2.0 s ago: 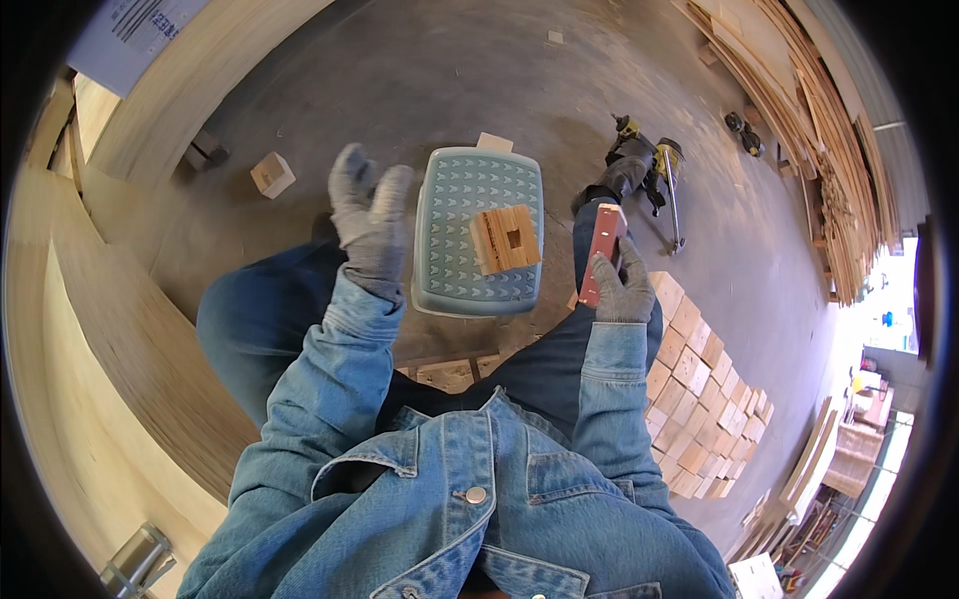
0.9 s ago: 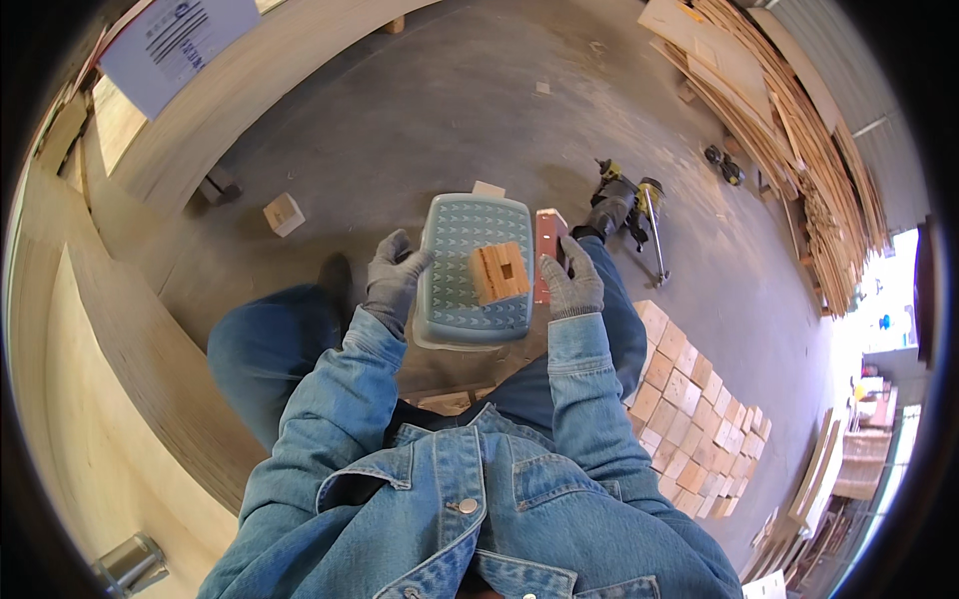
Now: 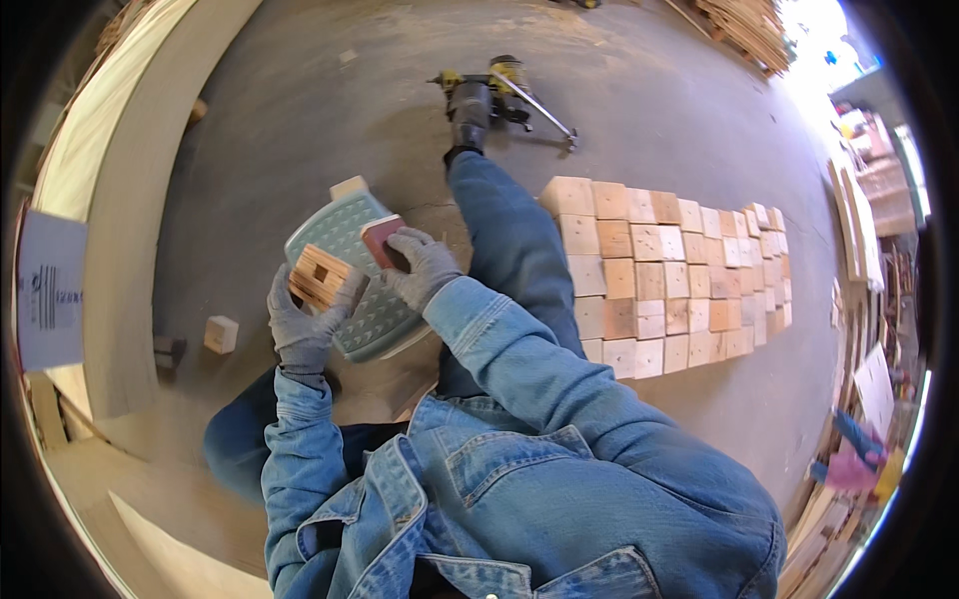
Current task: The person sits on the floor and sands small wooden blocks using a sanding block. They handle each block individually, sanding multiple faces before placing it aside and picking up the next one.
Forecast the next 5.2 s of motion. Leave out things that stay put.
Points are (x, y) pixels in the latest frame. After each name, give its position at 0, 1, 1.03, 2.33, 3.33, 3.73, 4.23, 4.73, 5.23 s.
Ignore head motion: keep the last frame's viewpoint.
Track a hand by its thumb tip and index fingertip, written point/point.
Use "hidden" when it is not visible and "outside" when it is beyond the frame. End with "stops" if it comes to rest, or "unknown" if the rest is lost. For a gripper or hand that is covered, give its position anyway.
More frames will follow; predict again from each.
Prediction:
red sandpaper sanding block: (387, 244) (357, 274) (354, 275) hidden hidden (361, 304) stops
wooden block with square hole: (321, 279) (271, 296) (269, 296) (253, 286) (253, 240) (271, 240) (300, 190) (307, 196) (273, 225)
left hand: (340, 305)/(285, 268) (265, 312)/(248, 295) (264, 312)/(249, 294) (232, 314)/(247, 293) (233, 287)/(252, 261) (245, 302)/(252, 278) (279, 226)/(297, 205) (273, 245)/(281, 213) (306, 273)/(250, 238)
right hand: (386, 274)/(392, 239) (371, 296)/(377, 243) (369, 299)/(373, 247) (313, 338)/(308, 270) (284, 268)/(260, 218) (281, 299)/(264, 248) (293, 275)/(282, 212) (324, 201)/(348, 163) (316, 236)/(309, 183)

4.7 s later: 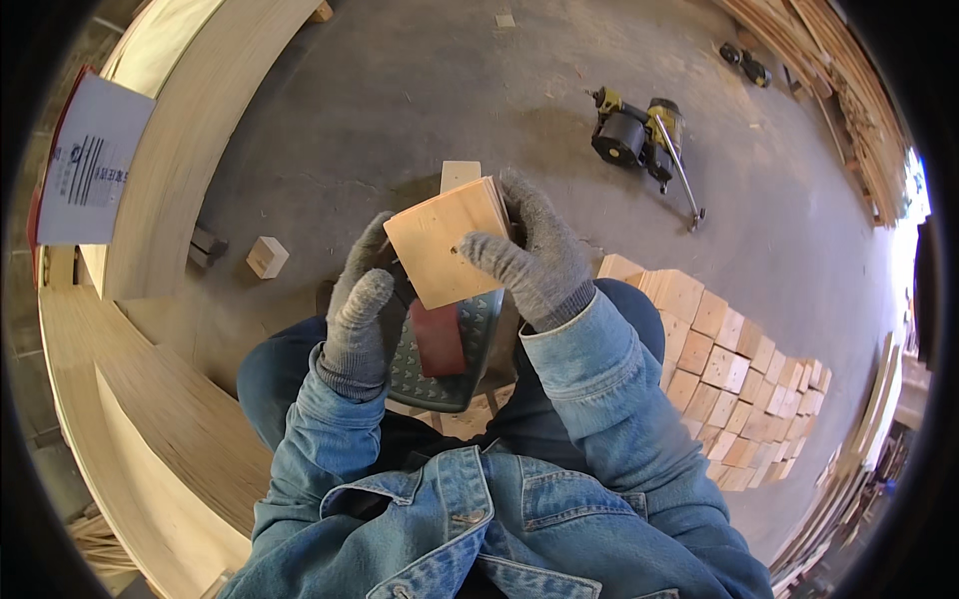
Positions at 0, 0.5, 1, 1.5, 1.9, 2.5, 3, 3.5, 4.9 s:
wooden block with square hole: (448, 241) (413, 246) (385, 256) (403, 234) (397, 235) (380, 257) (354, 258) (355, 279) (624, 267)
left hand: (380, 280)/(394, 215) (409, 322)/(344, 232) (352, 313)/(333, 249) (324, 296)/(329, 247) (312, 308)/(323, 254) (373, 317)/(333, 258) (329, 305)/(337, 250) (350, 313)/(360, 250) (349, 279)/(350, 249)
right hand: (461, 240)/(496, 184) (434, 277)/(443, 194) (419, 278)/(423, 204) (443, 235)/(434, 222) (445, 233)/(427, 227) (401, 277)/(410, 235) (381, 300)/(381, 200) (377, 308)/(344, 230) (630, 288)/(637, 241)

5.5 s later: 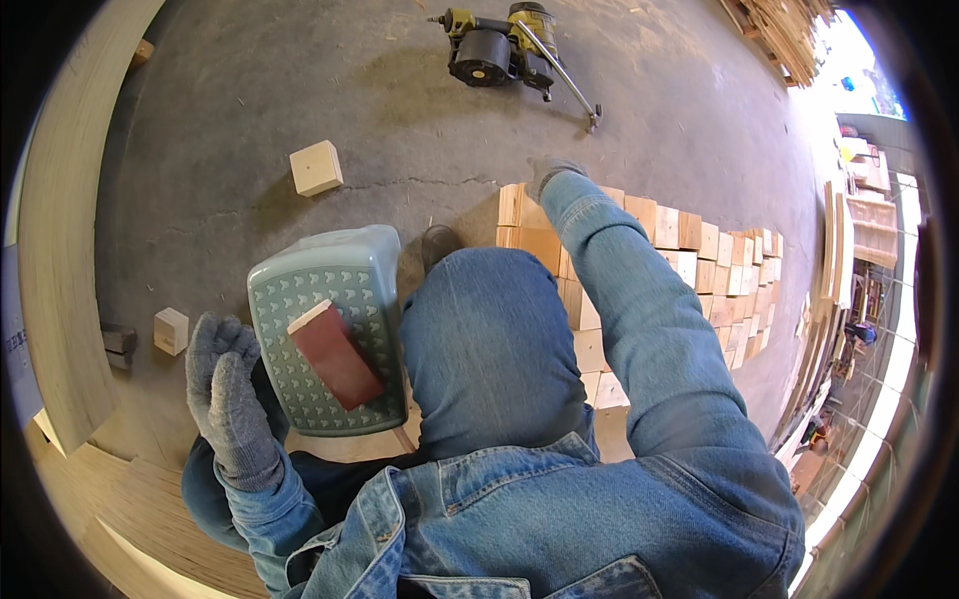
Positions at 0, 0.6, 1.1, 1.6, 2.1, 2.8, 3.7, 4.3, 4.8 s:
pale layered plywood block: (171, 331) (171, 331) (171, 331) (171, 331) (171, 331) (171, 331) (176, 325) (165, 288) (127, 317)
left hand: (218, 360)/(210, 320) (209, 365)/(197, 325) (194, 414)/(171, 375) (195, 455)/(165, 410) (168, 437)/(142, 407) (155, 346)/(134, 351) (188, 323)/(170, 333) (160, 303)/(159, 300) (127, 358)/(121, 321)
right hand: (539, 188)/(535, 163) (555, 118)/(566, 99) (509, 120)/(515, 89) (380, 200)/(354, 149) (399, 209)/(380, 158) (426, 216)/(417, 161) (444, 226)/(439, 167) (443, 220)/(441, 164) (415, 203)/(411, 136)

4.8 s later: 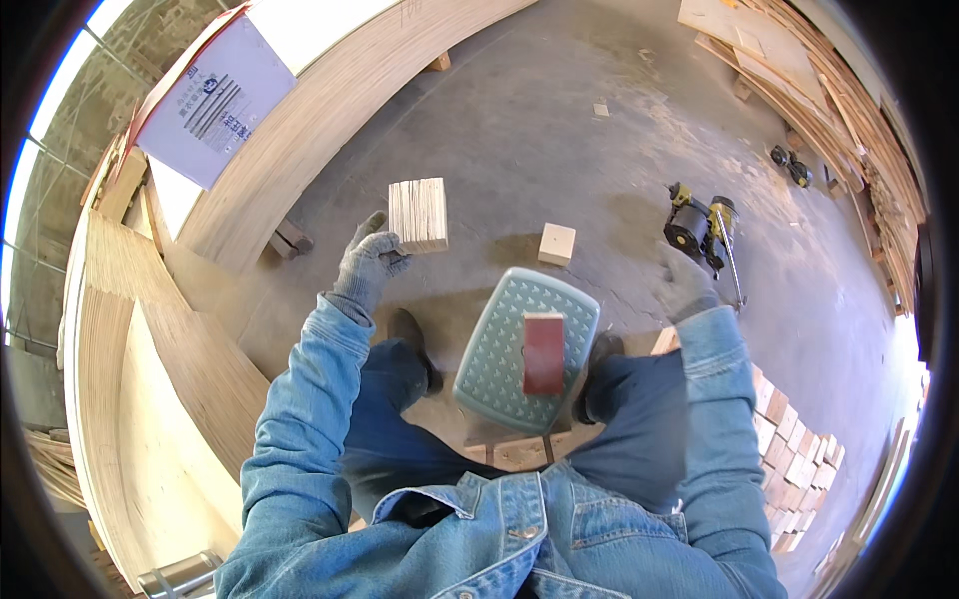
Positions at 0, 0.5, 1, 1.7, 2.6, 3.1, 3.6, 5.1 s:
red sandpaper sanding block: (542, 353) (542, 346) (535, 339) (568, 322) (578, 320) (561, 341) (556, 314) (551, 272)
pale layered plywood block: (418, 216) (472, 316) (474, 315) (515, 310) (539, 332) (543, 333) stops
left hand: (387, 236)/(387, 216) (444, 343)/(452, 320) (447, 337)/(454, 319) (496, 337)/(492, 313) (539, 372)/(512, 305) (557, 359)/(540, 306) (553, 350)/(529, 302) (557, 350)/(529, 305)
right hand: (647, 287)/(658, 252) (530, 382)/(569, 322) (523, 372)/(553, 318) (563, 360)/(586, 319) (575, 368)/(598, 311) (552, 373)/(560, 325) (550, 347)/(557, 299) (543, 304)/(555, 261)

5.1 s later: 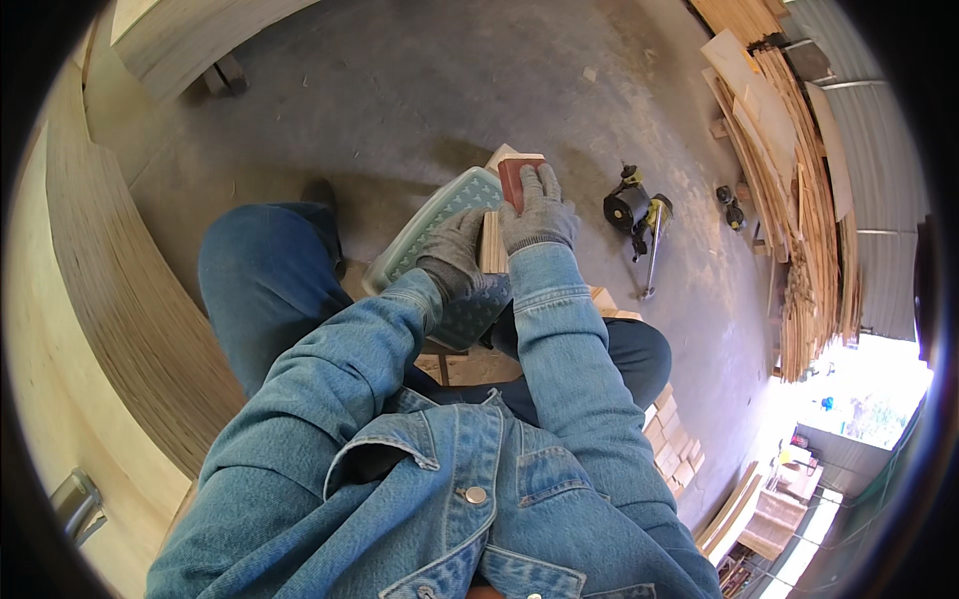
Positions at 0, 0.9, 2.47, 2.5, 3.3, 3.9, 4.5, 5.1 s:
red sandpaper sanding block: (523, 184) (515, 180) (547, 195) (548, 190) (539, 199) (496, 248) (485, 245) (498, 181)
pale layered plywood block: (493, 243) (491, 241) (504, 245) (506, 244) (485, 250) (469, 219) (474, 220) hidden
left hand: (498, 264)/(483, 209) (502, 264)/(489, 211) (499, 269)/(487, 211) (501, 269)/(488, 210) (480, 245)/(478, 212) (445, 208)/(468, 209) (444, 201)/(469, 202) (449, 200)/(474, 203)
right hand: (503, 212)/(529, 176) (499, 211)/(521, 177) (526, 222)/(552, 185) (527, 219)/(553, 183) (517, 216)/(534, 186) (473, 283)/(491, 243) (461, 280)/(481, 234) (480, 221)/(496, 188)

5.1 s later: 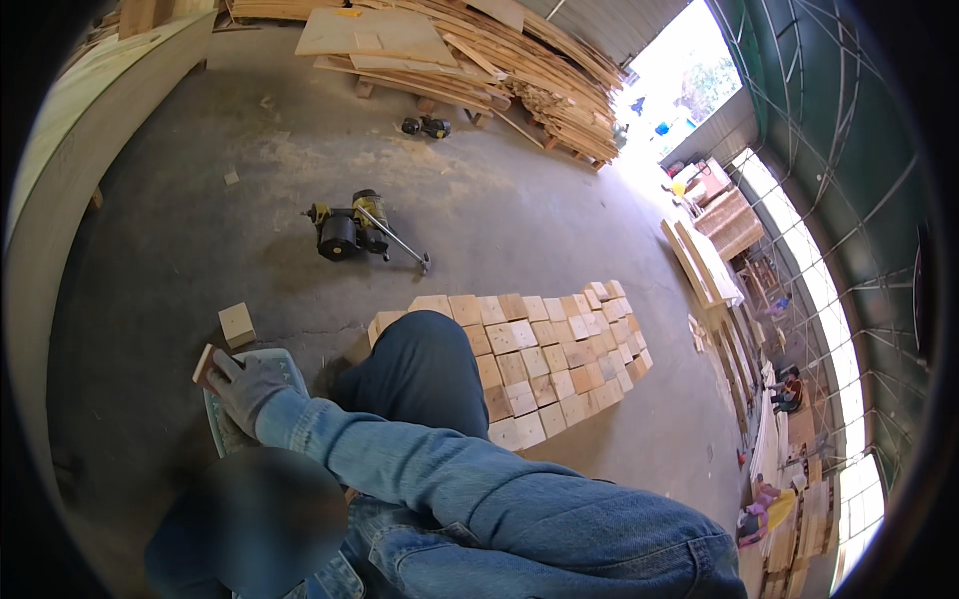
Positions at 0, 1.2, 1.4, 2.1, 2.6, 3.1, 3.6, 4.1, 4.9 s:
red sandpaper sanding block: (214, 371) (275, 416) (240, 362) (279, 401) (276, 398) (229, 366) (299, 369) (282, 376) (315, 387)
left hand: (222, 405)/(239, 384) (244, 416)/(238, 393) (270, 414)/(238, 392) (285, 415)/(240, 391) (283, 416)/(239, 390) (290, 412)/(245, 388) (279, 423)/(242, 399) (252, 422)/(233, 404) (286, 429)/(235, 400)
right hand: (234, 407)/(220, 375) (297, 449)/(269, 414) (260, 407)/(238, 371) (299, 427)/(272, 392) (297, 426)/(271, 390) (248, 395)/(229, 360) (294, 375)/(291, 347) (278, 382)/(274, 358) (312, 399)/(309, 365)

